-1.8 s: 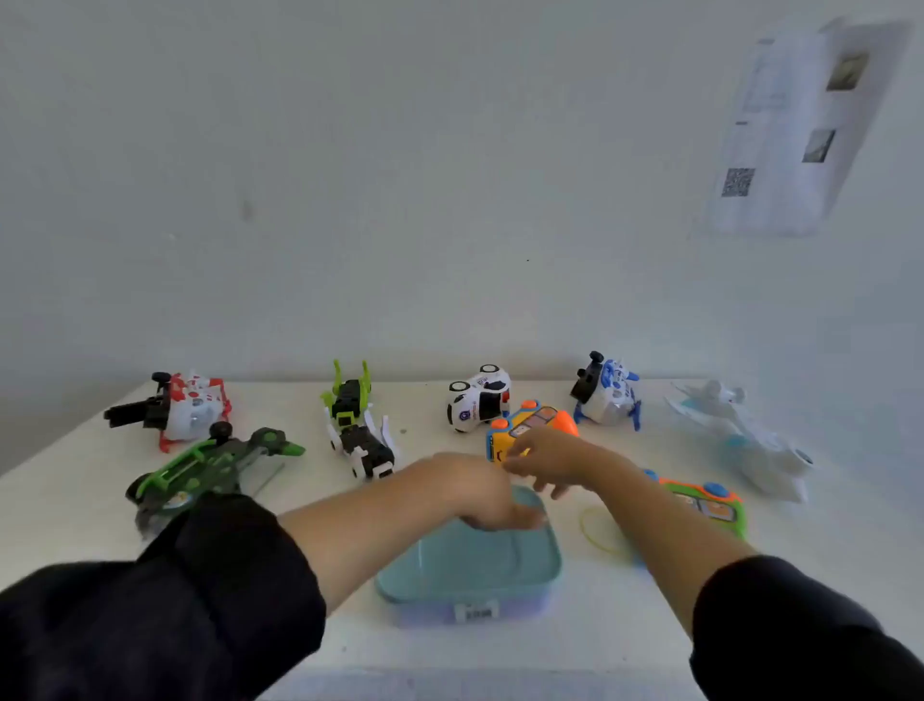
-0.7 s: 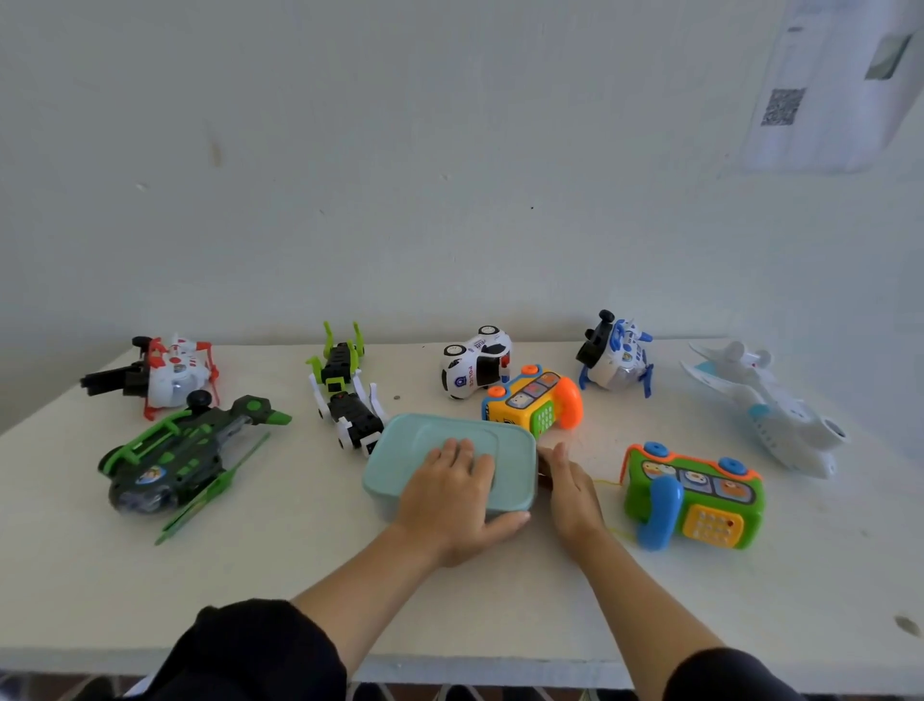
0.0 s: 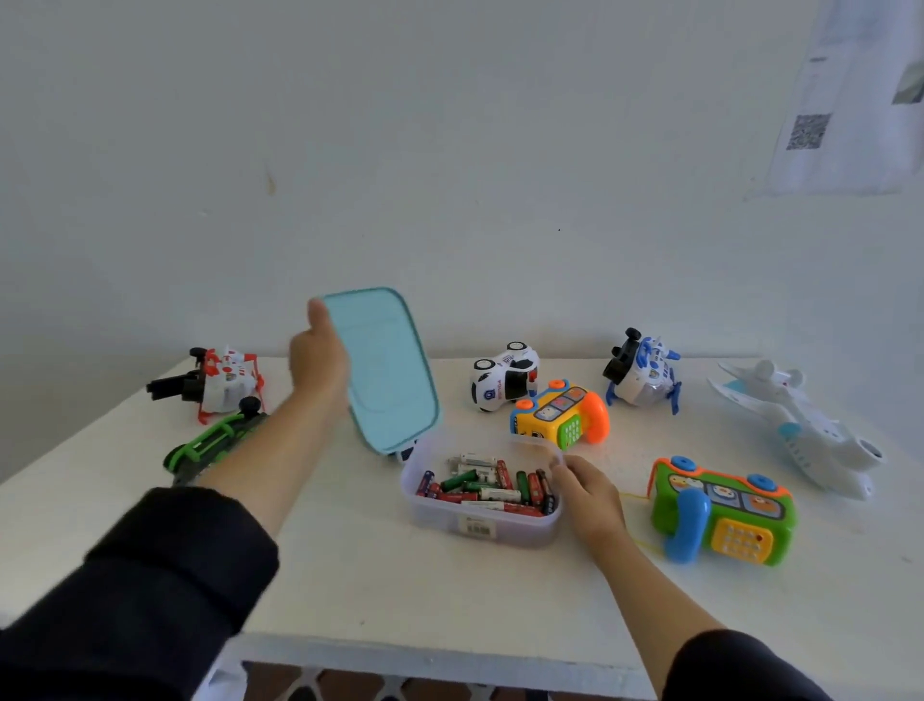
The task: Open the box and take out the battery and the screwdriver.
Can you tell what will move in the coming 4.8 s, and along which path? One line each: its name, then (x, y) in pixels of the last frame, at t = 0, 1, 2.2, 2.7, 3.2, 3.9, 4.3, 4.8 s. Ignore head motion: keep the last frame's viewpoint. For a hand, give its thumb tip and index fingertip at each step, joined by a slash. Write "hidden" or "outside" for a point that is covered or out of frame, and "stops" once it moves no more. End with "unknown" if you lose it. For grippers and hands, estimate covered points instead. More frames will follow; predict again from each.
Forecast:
teal box lid: (380, 369) (348, 492) stops
clear plastic box: (482, 491) (485, 491) (489, 494) (497, 494) (509, 508) (501, 508) stops
red-handled screwdriver: hidden hidden (299, 460) (300, 479) stops
handful of assorted batteries: (481, 484) (481, 484) (481, 484) (481, 484) (481, 484) (514, 504) (457, 441) (352, 476)
left hand: (312, 296)/(342, 335) (349, 424)/(334, 426) (318, 426)/(306, 442) (372, 509)/(365, 469) (507, 529)/(520, 462) (507, 524)/(530, 497) (466, 463)/(491, 426) (377, 467)/(370, 475)
right hand: (554, 461)/(541, 470) (552, 443)/(535, 449) (552, 441)/(535, 451) (570, 461)/(556, 463) (570, 458)/(549, 465) (573, 454)/(548, 462) (565, 460)/(568, 478) (537, 462)/(537, 468)

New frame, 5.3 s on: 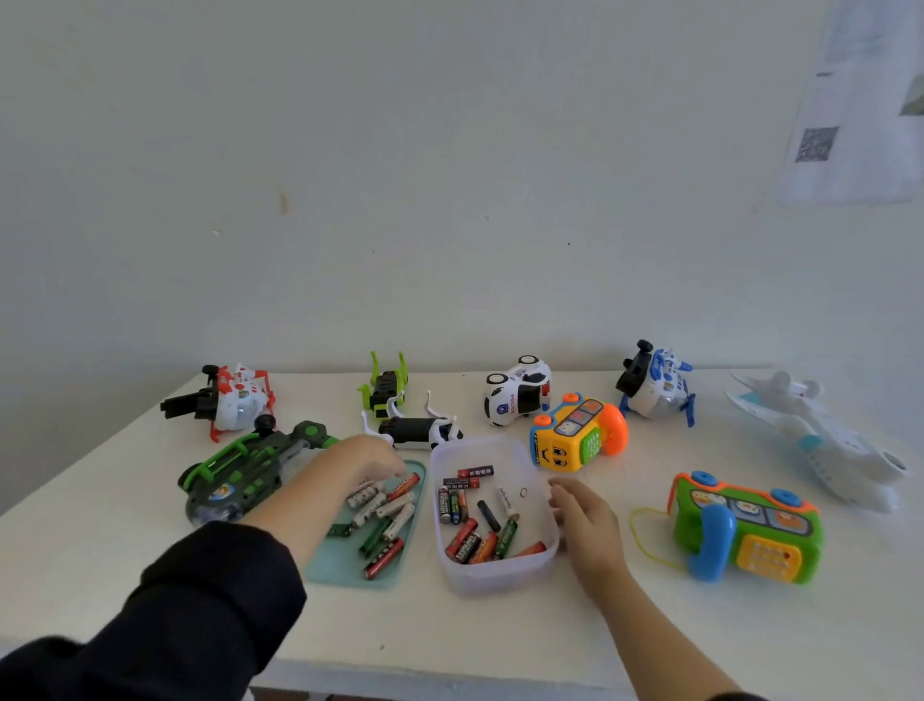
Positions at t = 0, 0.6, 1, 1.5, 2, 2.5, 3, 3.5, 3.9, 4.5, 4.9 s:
handful of assorted batteries: (476, 520) (476, 537) (475, 540) (490, 540) (439, 451) (384, 486) hidden hidden hidden hidden hidden
small handful of batteries: hidden hidden hidden hidden (474, 521) (474, 521) (474, 521) (474, 521) (474, 521) (474, 521) (513, 511)
left hand: (400, 468)/(386, 460) (496, 513)/(491, 487) (498, 560)/(526, 511) (490, 541)/(525, 528) (441, 470)/(460, 437) (403, 489)/(404, 459) (431, 558)/(432, 505) (383, 480)/(388, 479) (409, 506)/(420, 483) (503, 500)/(505, 472) (508, 508)/(501, 502)
right hand: (554, 490)/(540, 487) (533, 506)/(516, 481) (535, 505)/(516, 482) (538, 511)/(517, 477) (537, 507)/(518, 469) (541, 507)/(521, 464) (542, 503)/(526, 469) (536, 507)/(526, 455) (532, 509)/(528, 453) (498, 545)/(526, 457) (494, 539)/(526, 455)

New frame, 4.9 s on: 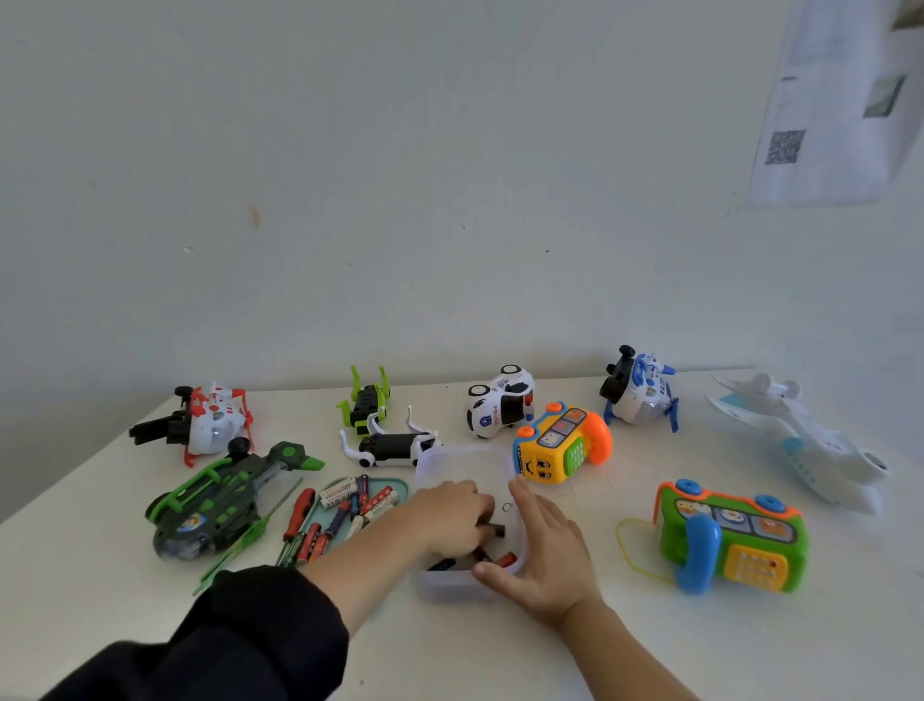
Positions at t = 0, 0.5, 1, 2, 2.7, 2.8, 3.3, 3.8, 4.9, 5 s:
small handful of batteries: (481, 546) (467, 569) (451, 591) (341, 511) hidden hidden hidden hidden hidden hidden
left hand: (493, 525)/(486, 518) (523, 529)/(507, 569) (519, 553)/(514, 564) (381, 471)/(373, 463) (517, 554)/(486, 588) (520, 551)/(489, 584) (486, 467)/(462, 505) (341, 492)/(353, 488) (386, 515)/(390, 481) (387, 515)/(388, 475)
right hand: (476, 561)/(508, 470) (472, 562)/(509, 481) (470, 568)/(505, 494) (501, 530)/(513, 472) (526, 518)/(510, 479) (525, 518)/(507, 478) (524, 521)/(506, 479) (523, 520)/(506, 480) (521, 518)/(511, 481) (523, 520)/(513, 481)

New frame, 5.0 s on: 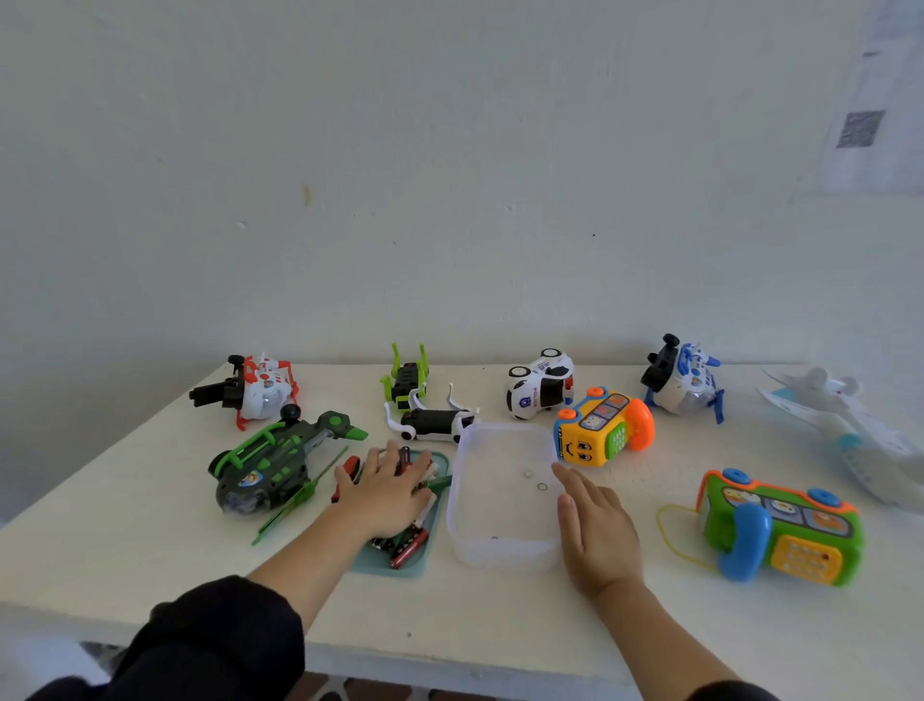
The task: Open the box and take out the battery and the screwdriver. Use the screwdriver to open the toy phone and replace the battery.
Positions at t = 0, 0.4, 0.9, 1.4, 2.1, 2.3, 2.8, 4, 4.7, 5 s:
red-handled screwdriver: (342, 484) (342, 484) (342, 484) (342, 484) (342, 484) (342, 484) (342, 484) (343, 485) (437, 369) (610, 390)
green and orange toy phone: (780, 528) (780, 528) (780, 528) (752, 454) (741, 451) (744, 450) (737, 459) (642, 444) (644, 445) (675, 450)
green battery cover: hidden hidden hidden hidden (720, 466) (718, 466) (704, 478) (587, 520) stops
blue and yellow battery: hidden hidden hidden hidden hidden hidden hidden (636, 462) (642, 461) (675, 466)
blue and yellow battery: hidden hidden hidden hidden hidden hidden hidden (618, 460) (623, 459) (651, 463)
left hand: (430, 485)/(430, 448) (376, 437)/(368, 422) (490, 437)/(492, 425) (574, 435)/(579, 415) (704, 442)/(705, 394) (703, 443)/(718, 413) (694, 434)/(701, 436) (337, 473)/(331, 481) (433, 372)/(418, 351) (599, 387)/(577, 333)
right hand: (568, 495)/(555, 459) (571, 493)/(571, 448) (652, 526)/(656, 464) (721, 476)/(726, 409) (695, 509)/(750, 447) (692, 503)/(745, 440) (691, 512)/(733, 439) (607, 493)/(632, 445) (614, 491)/(637, 442) (644, 502)/(667, 447)

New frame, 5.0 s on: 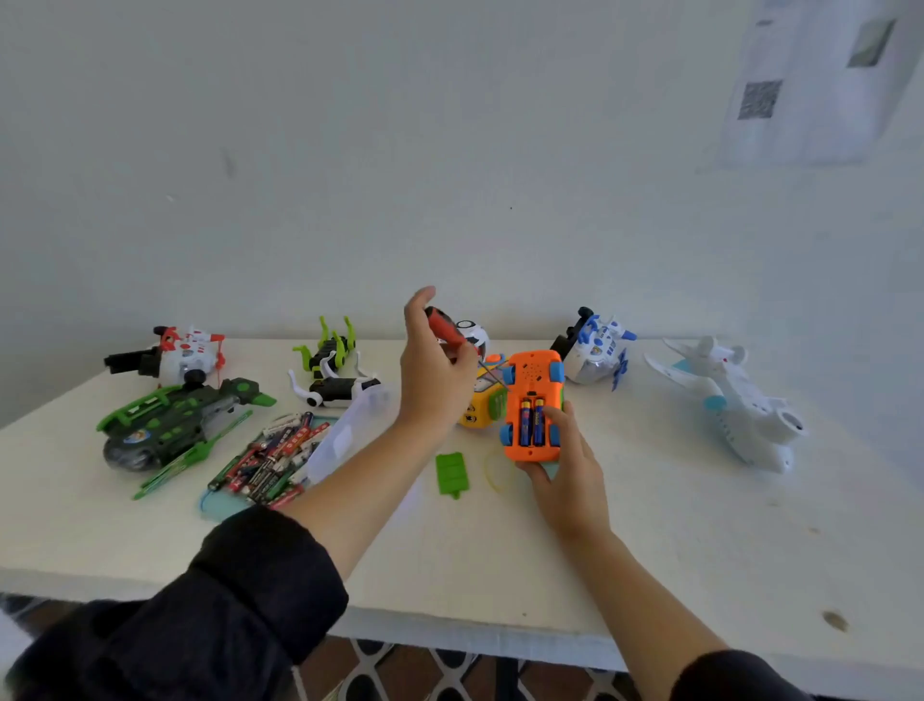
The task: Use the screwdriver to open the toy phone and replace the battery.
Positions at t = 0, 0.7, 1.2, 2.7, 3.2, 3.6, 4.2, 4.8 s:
red-handled screwdriver: (462, 345) (514, 360) (514, 348) (520, 366) (419, 363) (494, 352) (462, 361) (461, 392)
blue and yellow battery: (539, 423) (554, 418) (550, 418) hidden (392, 477) stops
blue and yellow battery: (524, 422) (539, 417) (535, 418) (544, 414) (543, 414) (525, 420) stops
left hand: (458, 344)/(434, 290) (516, 356)/(505, 322) (515, 345)/(509, 316) (530, 372)/(526, 359) (426, 374)/(421, 372) (486, 322)/(483, 321) (465, 344)/(466, 349) (482, 394)/(478, 381)
right hand: (515, 459)/(539, 407) (524, 454)/(560, 404) (520, 458)/(558, 402) (522, 446)/(570, 398) (523, 442)/(566, 386) (512, 449)/(537, 400) (513, 453)/(532, 405) (520, 449)/(531, 410)

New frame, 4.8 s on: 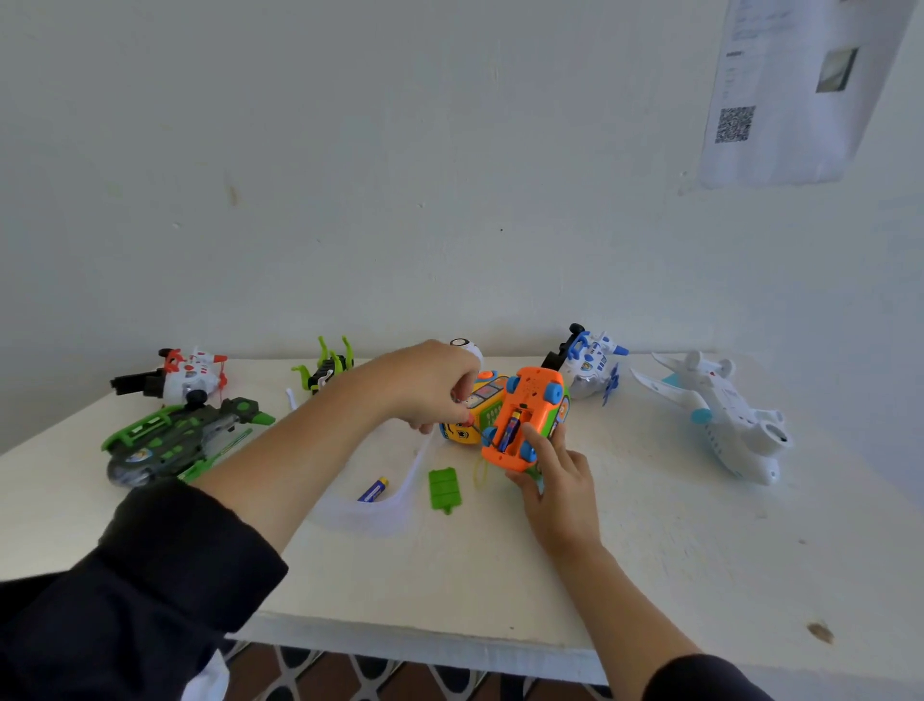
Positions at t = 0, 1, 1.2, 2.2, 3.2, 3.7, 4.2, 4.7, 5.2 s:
red-handled screwdriver: (445, 408) (441, 504) (472, 503) (357, 418) (300, 490) stops
green and orange toy phone: (524, 419) (531, 418) (537, 417) (515, 421) (484, 436) (490, 433) (479, 435) (477, 435) (470, 438)
blue and yellow battery: (510, 431) (504, 430) (488, 438) (401, 478) (401, 478) (401, 478) (401, 478) (401, 478) hidden
dark green battery: hidden hidden hidden hidden hidden (345, 462) (327, 423) (461, 447) (473, 459)
left hand: (467, 410)/(462, 397) (469, 457)/(478, 447) (496, 455)/(503, 442) (353, 430)/(359, 432) (319, 449)/(341, 454) (333, 458)/(346, 452) (319, 424)/(325, 420) (459, 440)/(458, 426) (472, 447)/(479, 428)
right hand: (508, 463)/(519, 426) (510, 463)/(525, 423) (506, 459)/(527, 419) (498, 462)/(515, 423) (469, 496)/(491, 447) (471, 493)/(499, 445) (458, 485)/(497, 433) (454, 487)/(505, 430) (443, 492)/(500, 430)

